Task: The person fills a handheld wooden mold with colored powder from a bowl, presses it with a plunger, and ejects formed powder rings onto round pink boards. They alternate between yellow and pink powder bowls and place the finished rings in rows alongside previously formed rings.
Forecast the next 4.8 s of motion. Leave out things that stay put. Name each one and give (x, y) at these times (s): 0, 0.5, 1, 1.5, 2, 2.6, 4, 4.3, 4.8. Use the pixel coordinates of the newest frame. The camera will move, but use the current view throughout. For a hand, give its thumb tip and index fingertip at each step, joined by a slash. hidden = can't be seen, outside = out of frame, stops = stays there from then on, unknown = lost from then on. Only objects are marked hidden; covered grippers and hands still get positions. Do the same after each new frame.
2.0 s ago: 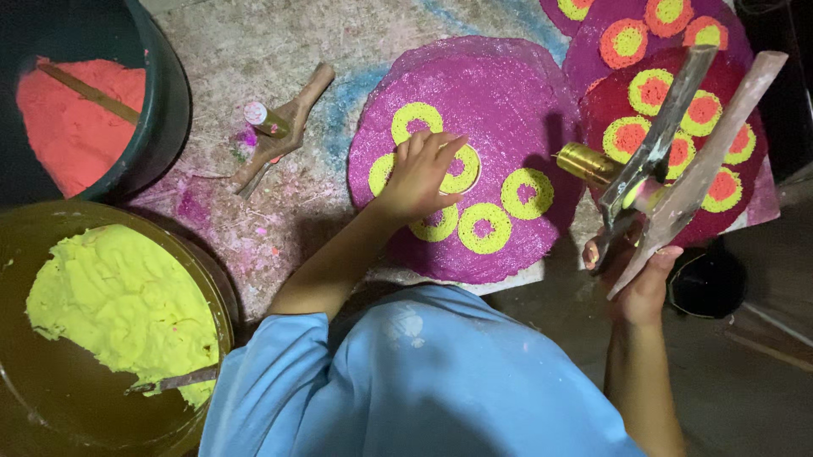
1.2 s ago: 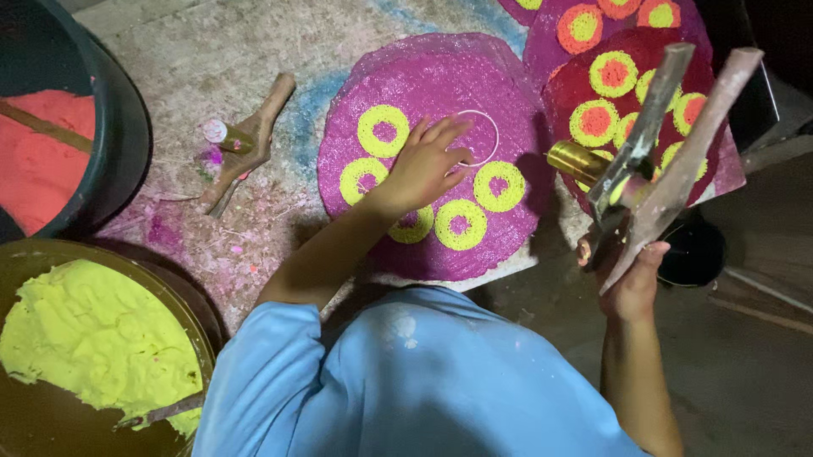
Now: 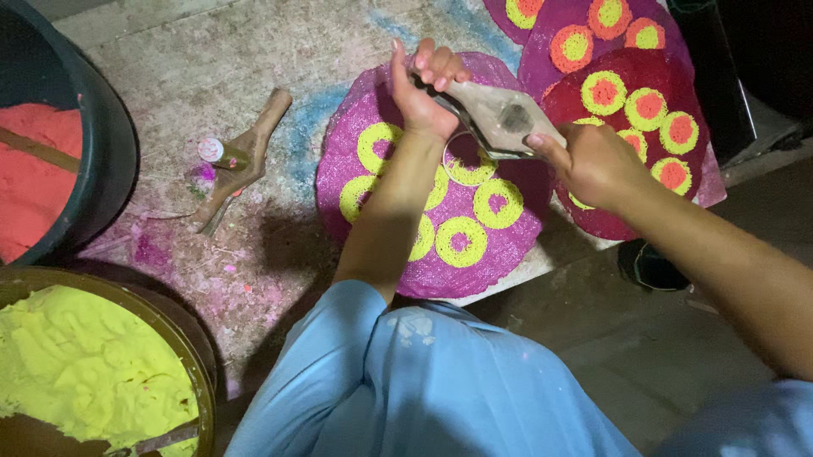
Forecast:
dark wooden dough press with brass barrel: (502, 121) (498, 132) (602, 110) (649, 166) (549, 178) (413, 176) (25, 407) (74, 371) outside
thin white guide ring: (469, 157) (469, 157) (469, 157) (460, 125) (409, 64) stops
dark flat spatula stick: (159, 442) (159, 442) (159, 442) (159, 442) (159, 442) (159, 442) (159, 442) (159, 442) (95, 437)
left hand: (394, 41)/(418, 70) (398, 60)/(418, 86) (468, 189)/(474, 112) (466, 165)/(455, 81) (493, 180)/(511, 119) (290, 376)/(247, 282) (109, 400)/(116, 387) (107, 414)/(104, 401) (19, 421)/outside
right hand: (532, 140)/(562, 161) (533, 147)/(554, 165) (641, 152)/(595, 169) (669, 220)/(600, 220) (553, 210)/(539, 266) (452, 216)/(411, 264) (8, 376)/outside (23, 443)/outside (102, 402)/(70, 392)

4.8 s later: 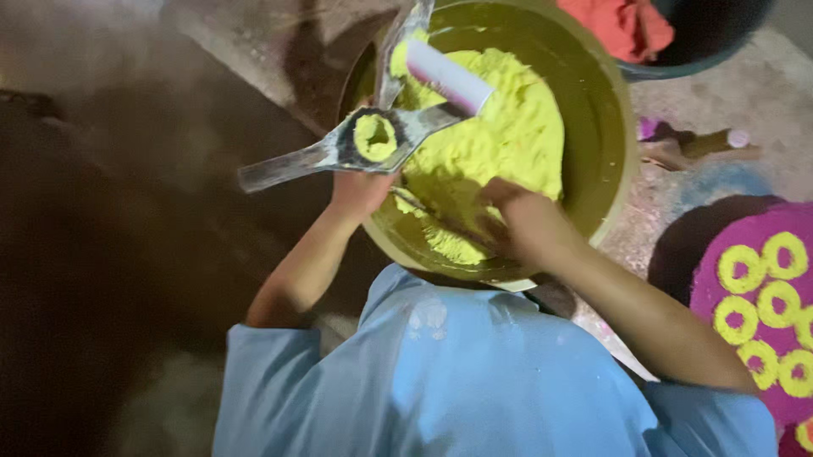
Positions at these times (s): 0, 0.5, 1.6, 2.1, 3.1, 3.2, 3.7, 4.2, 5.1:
dark wooden dough press with brass barrel: (387, 121) (385, 120) (453, 154) (437, 142) (390, 12) (383, 15) (517, 187) (536, 231) outside
round pink board with yellow rings: (772, 305) (772, 305) (772, 305) (772, 305) (772, 305) (772, 305) (772, 305) (772, 305) (744, 326)
dark flat spatula stick: (445, 222) (504, 152) (532, 169) (513, 145) (461, 173) (463, 190) hidden hidden (460, 225)
left hand: (406, 153)/(393, 119) (411, 134)/(385, 94) (465, 167)/(462, 109) (436, 149)/(437, 108) (407, 59)/(379, 9) (400, 74)/(399, 55) (479, 225)/(483, 182) (556, 230)/(574, 201) outside
right hand: (485, 214)/(482, 186) (452, 172)/(453, 164) (573, 189)/(553, 168) (613, 187)/(588, 166) (489, 202)/(477, 166) (491, 205)/(477, 166) (627, 190)/(634, 120) (550, 299)/(640, 244) outside

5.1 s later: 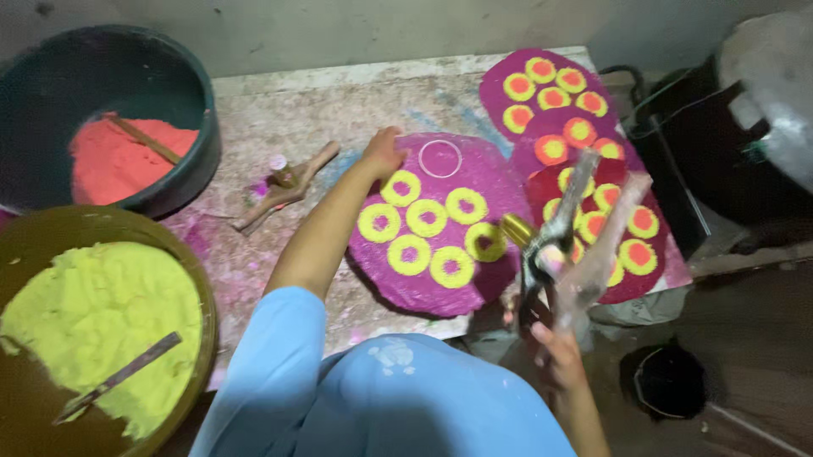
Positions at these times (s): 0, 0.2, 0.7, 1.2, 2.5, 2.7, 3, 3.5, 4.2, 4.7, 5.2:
dark wooden dough press with brass barrel: (565, 254) (607, 293) (569, 234) (494, 225) (348, 195) (357, 200) (361, 189) (371, 202) (457, 182) (488, 197) (499, 206)
thin white guide ring: (440, 159) (440, 159) (440, 159) (357, 236) (351, 231) (351, 231) (351, 231) (351, 231) (351, 231) (356, 223) (352, 193)
round pink board with yellow rings: (438, 222) (436, 228) (423, 229) (403, 219) stops
left hand: (412, 150)/(402, 125) (403, 155)/(398, 153) (357, 247)/(346, 231) (363, 262)/(334, 202) (282, 164)/(290, 161) (296, 173)/(306, 168) (297, 154)/(308, 155) (307, 172)/(319, 170) (344, 240)/(340, 211) (365, 255)/(358, 193) (364, 213)/(348, 164)
right hand: (534, 330)/(528, 290) (568, 359)/(573, 313) (539, 306)/(544, 258) (479, 298)/(487, 248) (394, 211)/(419, 258) (399, 216)/(430, 262) (399, 211)/(424, 234) (414, 220)/(442, 252) (496, 220)/(470, 216) (523, 244)/(496, 231) (526, 253)/(494, 248)

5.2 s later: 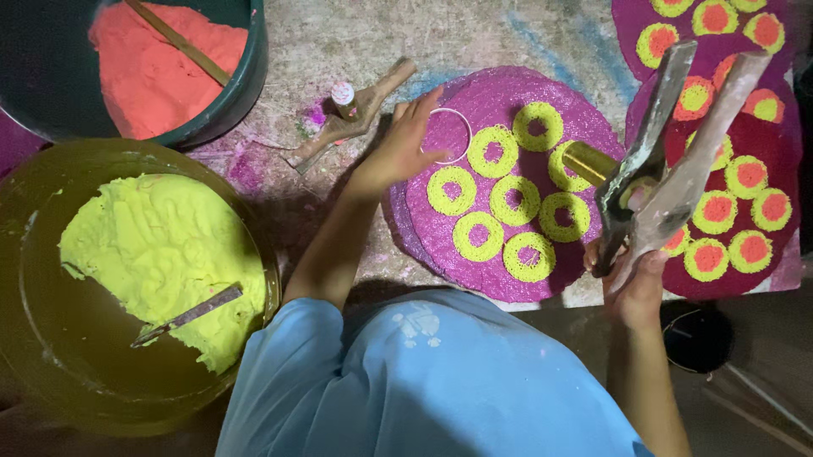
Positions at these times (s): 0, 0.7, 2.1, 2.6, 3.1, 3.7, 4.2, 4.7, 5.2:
dark wooden dough press with brass barrel: (645, 190) (465, 103) (552, 53) (618, 107) outside outside stops
pink-stained brown wooden dough press: (349, 117) (349, 117) (349, 117) (349, 117) (349, 117) (303, 100) (424, 171) (379, 397) outside
thin white guide ring: (445, 136) (441, 135) (441, 135) (445, 131) (351, 234) hidden hidden (333, 228) (333, 228)
left hand: (448, 155)/(437, 88) (336, 27)/(374, 43) (431, 74)/(437, 55) (462, 156)/(428, 93) (373, 249)/(331, 199) (372, 211)/(347, 176) (426, 194)/(428, 176) (388, 366)/(416, 319) (110, 402)/(115, 376)
right hand: (664, 257)/(608, 229) (503, 116)/(519, 157) (584, 85)/(586, 111) (648, 164)/(592, 172) (424, 24)/(460, 4) (339, 87)/(347, 59) (525, 170)/(500, 149) (461, 307)/(450, 256) (264, 362)/(287, 316)

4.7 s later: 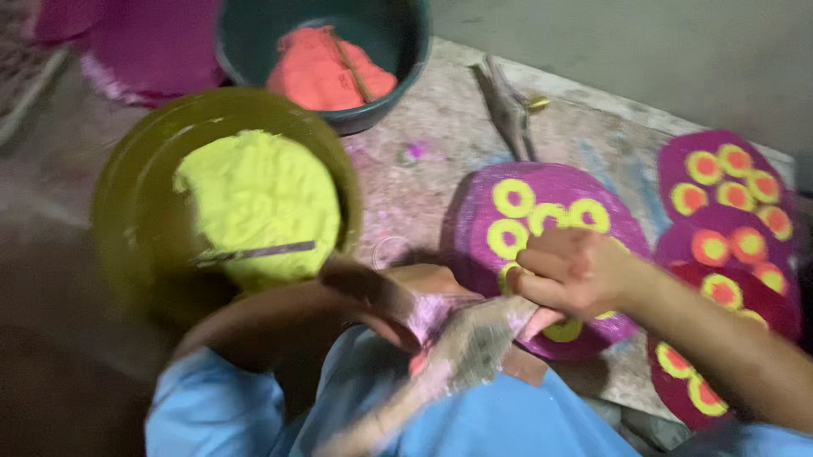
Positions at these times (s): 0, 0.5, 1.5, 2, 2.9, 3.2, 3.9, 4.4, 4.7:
pink-stained brown wooden dough press: (457, 343) (133, 240) outside outside outside (236, 46) outside (218, 23) (195, 29)
light brown wooden spatula stick: (349, 66) (349, 66) (363, 49) (357, 51) (341, 54) (328, 70) (297, 111) (357, 80) (348, 22)
left hand: (434, 354)/(471, 323) (206, 289)/(219, 271) (253, 14)/(253, 11) (249, 17)/(251, 17) (309, 74)/(286, 23) (327, 122)/(320, 83) (294, 79)/(252, 20) (288, 104)/(295, 84) (266, 131)/(282, 106)
right hand: (517, 321)/(519, 278) (380, 283)/(395, 266) (361, 47)/(378, 36) (289, 37)/(291, 38) (385, 55)/(382, 67) (328, 108)/(320, 98) (346, 137)/(334, 108) (388, 112)/(379, 83) (408, 52)/(392, 17)

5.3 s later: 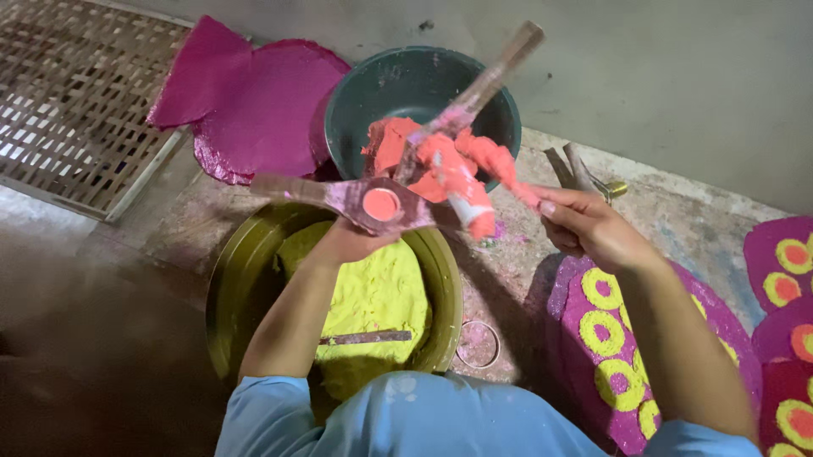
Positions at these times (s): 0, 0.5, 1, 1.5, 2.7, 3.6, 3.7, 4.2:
pink-stained brown wooden dough press: (404, 188) (416, 183) (408, 173) (408, 189) (389, 183) (408, 191) (405, 188) (399, 170)
light brown wooden spatula stick: (504, 175) (490, 162) (474, 148) (474, 202) (459, 191) (497, 173) (490, 188) (502, 224)
left hand: (400, 229)/(402, 199) (439, 207)/(406, 152) (431, 196)/(403, 149) (425, 203)/(410, 167) (422, 202)/(413, 174) (400, 224)/(403, 183) (395, 226)/(402, 189) (391, 212)/(395, 182)
right hand: (549, 205)/(523, 189) (519, 198)/(519, 180) (510, 180)/(513, 168) (507, 208)/(500, 206) (506, 228)/(493, 203) (534, 205)/(522, 180) (530, 217)/(514, 190) (554, 244)/(532, 224)

